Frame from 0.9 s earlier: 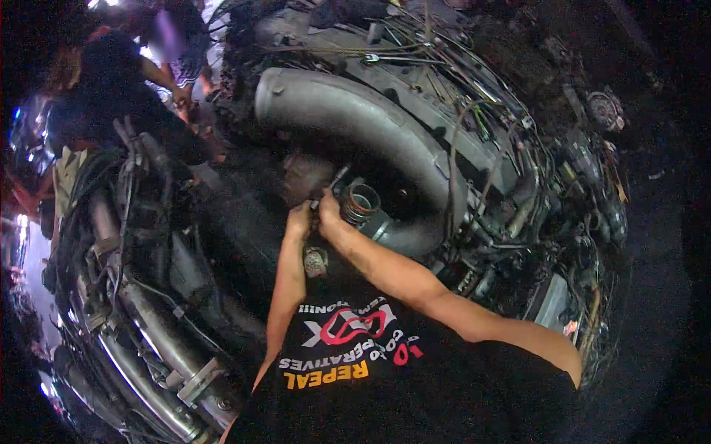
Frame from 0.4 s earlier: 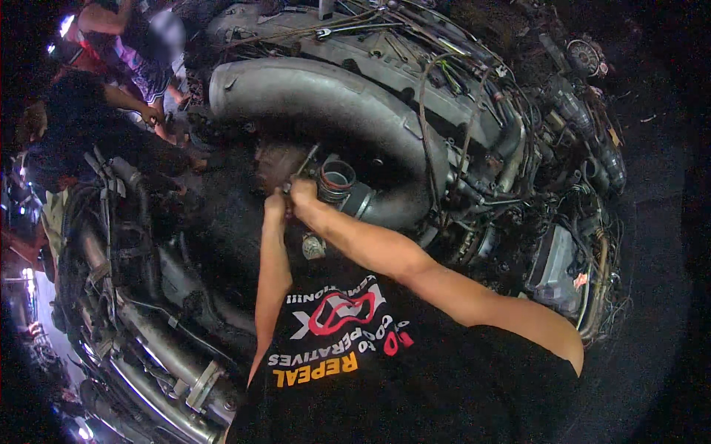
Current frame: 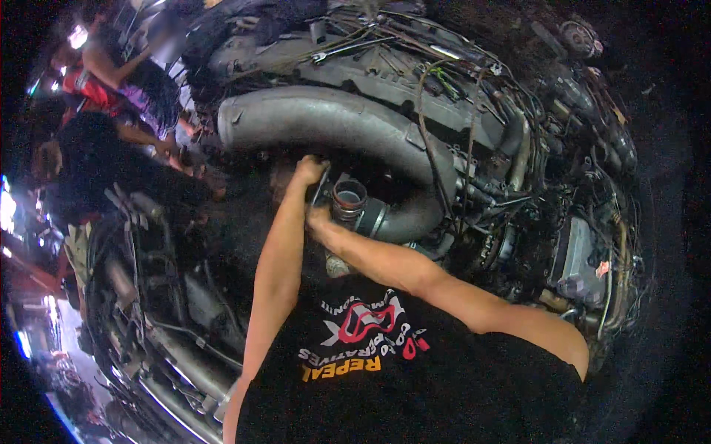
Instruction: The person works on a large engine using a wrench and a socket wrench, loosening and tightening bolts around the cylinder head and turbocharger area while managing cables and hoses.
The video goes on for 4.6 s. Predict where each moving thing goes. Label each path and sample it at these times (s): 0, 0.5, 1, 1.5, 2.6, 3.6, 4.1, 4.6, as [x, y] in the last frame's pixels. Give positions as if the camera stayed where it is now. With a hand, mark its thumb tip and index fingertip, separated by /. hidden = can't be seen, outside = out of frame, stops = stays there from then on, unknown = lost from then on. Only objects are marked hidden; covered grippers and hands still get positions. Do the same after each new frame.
long metal socket wrench handle: [320, 191] [333, 243] [426, 252] [427, 267] [472, 252] [478, 254] [482, 255] [515, 140]
dark metal socket: hidden hidden [408, 236] [415, 249] [434, 245] [436, 246] [437, 246] [442, 240]
left hand: [326, 160]/[315, 157] [321, 171]/[309, 168] [280, 228]/[284, 233] [384, 263]/[385, 266] [446, 248]/[431, 237] [438, 252]/[430, 240] [444, 254]/[432, 240] [454, 243]/[446, 236]
right hand: [305, 202]/[300, 208] [342, 272]/[342, 269] [442, 271]/[437, 265] [440, 290]/[431, 279] [468, 255]/[467, 251] [448, 229]/[456, 225] [481, 263]/[479, 272] [522, 165]/[524, 161]

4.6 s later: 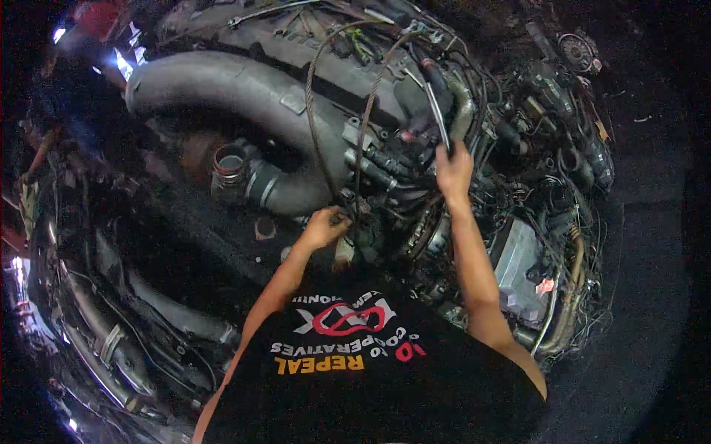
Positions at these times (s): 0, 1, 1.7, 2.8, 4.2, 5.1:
dark metal socket: [337, 219] [319, 192] [248, 40] hidden hidden hidden
small silver wrench: hidden hidden [302, 21] [373, 255] [369, 229] [383, 239]
left hand: [349, 224]/[344, 215] [335, 192]/[328, 184] [270, 58]/[255, 46] [332, 208]/[327, 205] [352, 228]/[350, 228] [368, 232]/[360, 231]
right hand: [441, 144]/[448, 140] [395, 57]/[398, 51] [306, 30]/[310, 31] [379, 262]/[376, 259] [376, 233]/[372, 233] [402, 257]/[390, 242]

